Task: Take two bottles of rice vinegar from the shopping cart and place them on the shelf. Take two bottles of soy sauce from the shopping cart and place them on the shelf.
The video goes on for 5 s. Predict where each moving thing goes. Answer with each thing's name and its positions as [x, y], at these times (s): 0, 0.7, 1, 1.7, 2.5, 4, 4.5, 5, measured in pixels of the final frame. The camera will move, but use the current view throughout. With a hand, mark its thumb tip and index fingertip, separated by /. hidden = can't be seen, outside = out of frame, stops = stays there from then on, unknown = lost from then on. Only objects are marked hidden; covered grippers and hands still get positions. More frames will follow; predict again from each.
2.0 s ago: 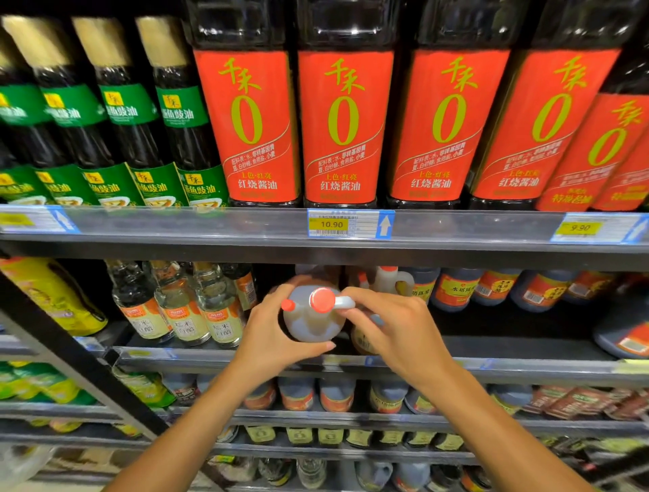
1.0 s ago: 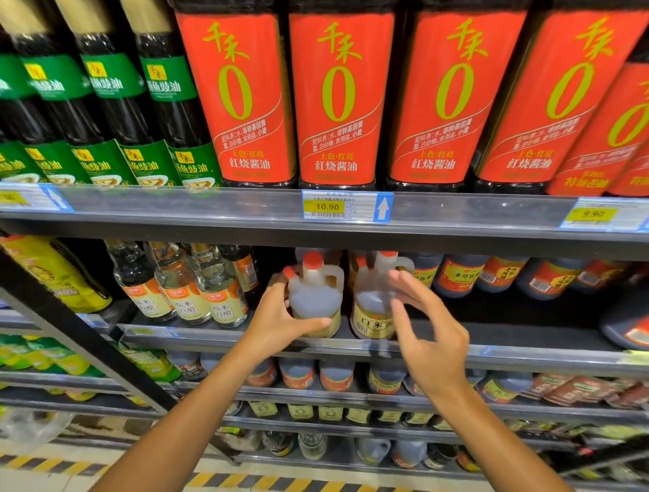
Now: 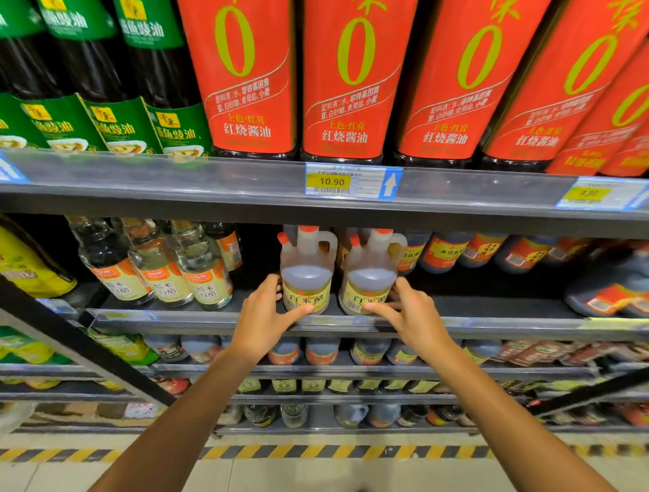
pale rice vinegar jug with yellow label: [306, 274] [318, 284] stops
left hand: [312, 309]/[290, 285] [361, 411]/[363, 350] outside outside outside outside outside outside
right hand: [366, 308]/[385, 298] [528, 477]/[533, 408] outside outside outside outside outside outside

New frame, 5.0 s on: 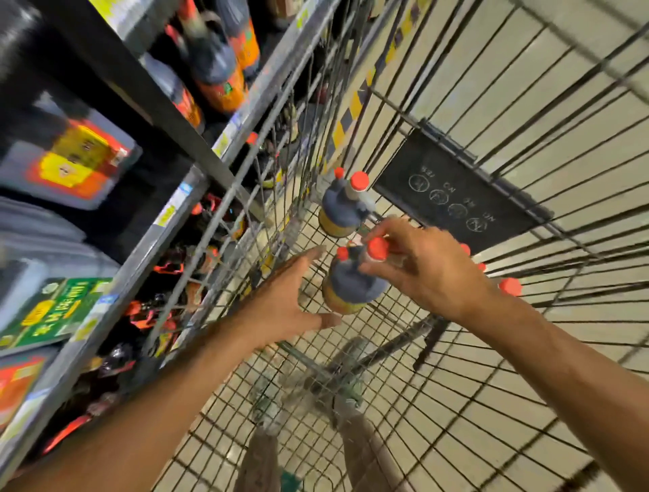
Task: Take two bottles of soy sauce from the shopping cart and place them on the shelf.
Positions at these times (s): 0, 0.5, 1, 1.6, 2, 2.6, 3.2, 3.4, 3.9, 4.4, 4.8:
dark soy sauce jug with red cap: [354, 278] [321, 286] [303, 279] [288, 292] [287, 299] outside hidden hidden hidden hidden hidden
dark soy sauce jug with red cap: [343, 207] [343, 207] [343, 207] [346, 205] [366, 251] hidden hidden hidden hidden hidden hidden
left hand: [341, 320]/[326, 246] [338, 306]/[322, 276] [318, 308]/[301, 268] [304, 318]/[285, 274] [316, 349]/[281, 301] unknown
right hand: [360, 265]/[371, 244] [315, 267]/[322, 248] [348, 208]/[377, 175] [326, 219]/[359, 193] [341, 279]/[375, 241] unknown

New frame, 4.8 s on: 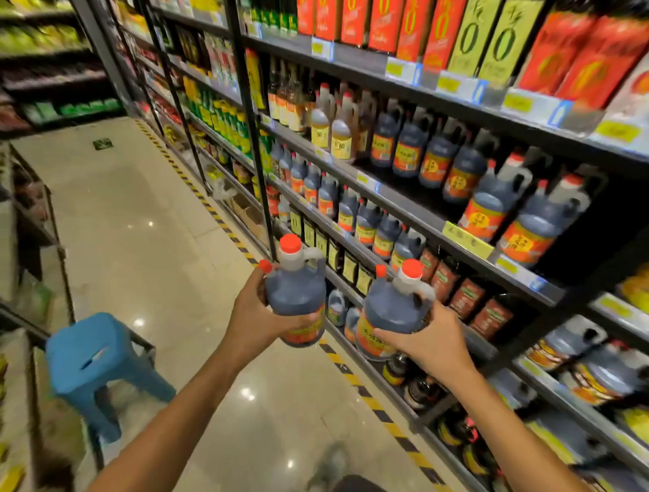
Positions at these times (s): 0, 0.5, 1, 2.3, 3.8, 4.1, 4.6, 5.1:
dark soy sauce jug with red cap: [296, 293] [317, 192] [319, 129] [323, 98] [332, 98] [337, 98] [350, 118] [356, 121]
dark soy sauce jug with red cap: [391, 311] [383, 216] [359, 169] [393, 154] [375, 117] stops
left hand: [312, 318]/[287, 269] [330, 218]/[314, 185] [331, 164]/[333, 137] [336, 130]/[339, 113] [348, 141]/[355, 116] [357, 142]/[361, 116] [364, 158]/[361, 140] [369, 152]/[360, 137]
right hand: [381, 333]/[400, 309] [369, 230]/[389, 213] [348, 183]/[366, 155] [384, 158]/[402, 150] [360, 118]/[367, 104] [365, 119]/[365, 109] [376, 136]/[377, 127] [369, 133]/[386, 122]

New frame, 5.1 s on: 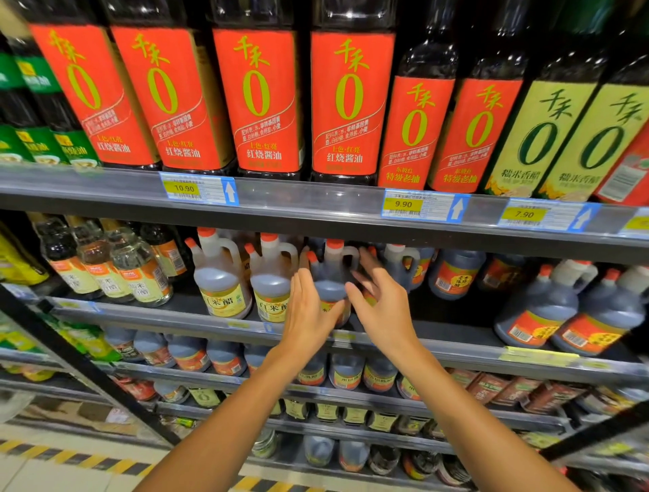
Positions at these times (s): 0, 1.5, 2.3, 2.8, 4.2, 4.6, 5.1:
dark soy sauce jug with red cap: [331, 284] [331, 283] [389, 329] hidden hidden hidden hidden
dark soy sauce jug with red cap: [390, 276] [386, 287] [463, 310] hidden hidden hidden hidden
left hand: [345, 301]/[317, 285] [343, 307]/[303, 289] [614, 425]/[578, 322] unknown
right hand: [349, 285]/[360, 255] [376, 312]/[398, 299] outside unknown

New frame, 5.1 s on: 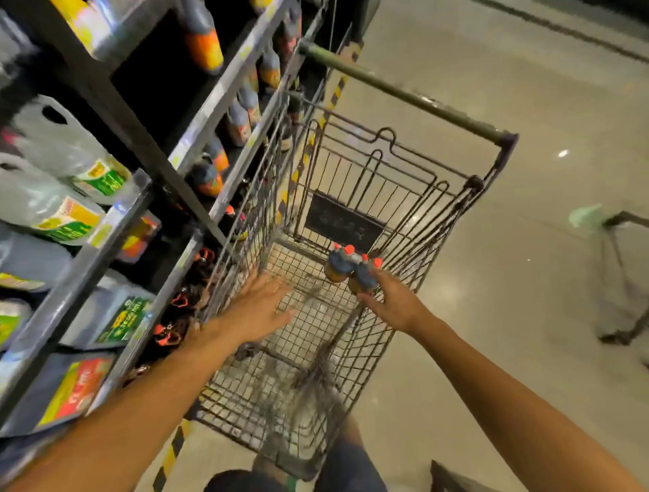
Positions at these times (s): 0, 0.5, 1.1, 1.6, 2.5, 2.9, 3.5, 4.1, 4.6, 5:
dark soy sauce jug with orange label: [340, 264] [338, 261] [322, 270] [307, 288] [280, 307] [271, 312] [262, 309] [201, 333] outside hidden
dark soy sauce jug with orange label: [364, 278] [364, 278] [364, 278] [364, 278] [318, 275] [310, 277] [313, 277] [320, 314] outside outside
left hand: [296, 310]/[294, 279] [305, 296]/[299, 280] [313, 298]/[297, 267] [316, 298]/[313, 283] [292, 316]/[275, 298] [285, 321]/[267, 309] [279, 315]/[257, 304] [212, 380]/[167, 327] outside unknown
right hand: [358, 296]/[365, 274] [343, 263]/[346, 244] [325, 257]/[327, 254] [318, 272]/[317, 257] [330, 271]/[331, 262] [311, 294]/[325, 264] [302, 293]/[317, 276] [309, 343]/[333, 288] outside unknown

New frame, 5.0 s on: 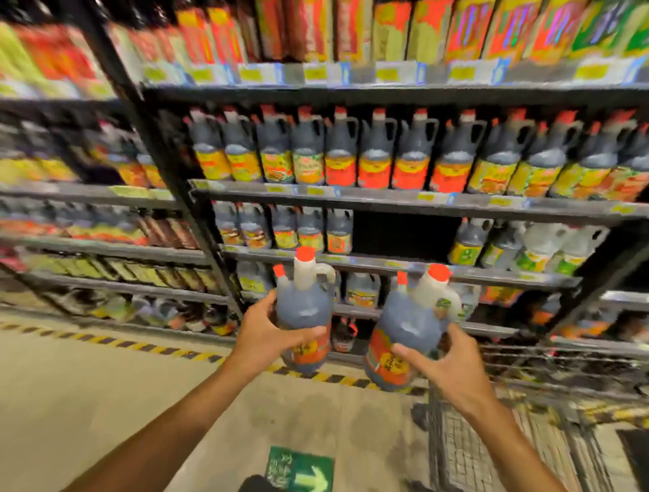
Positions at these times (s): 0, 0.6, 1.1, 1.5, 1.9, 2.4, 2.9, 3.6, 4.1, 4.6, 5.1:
dark soy sauce jug with orange label: [304, 314] outside outside outside outside outside outside outside outside outside [22, 153]
dark soy sauce jug with orange label: [408, 330] [42, 324] outside [20, 197] [27, 170] [19, 144] [58, 150] [60, 150] [53, 148] [48, 143] [48, 143]
left hand: [323, 331]/[300, 295] outside outside outside outside outside outside outside outside outside [31, 170]/[35, 145]
right hand: [395, 351]/[414, 315] [34, 348]/[77, 294] outside/[17, 242] [14, 214]/[57, 189] [28, 190]/[65, 172] [26, 163]/[58, 145] [58, 162]/[96, 167] [69, 164]/[104, 177] [74, 167]/[87, 169] [77, 174]/[97, 177] [14, 140]/[30, 136]

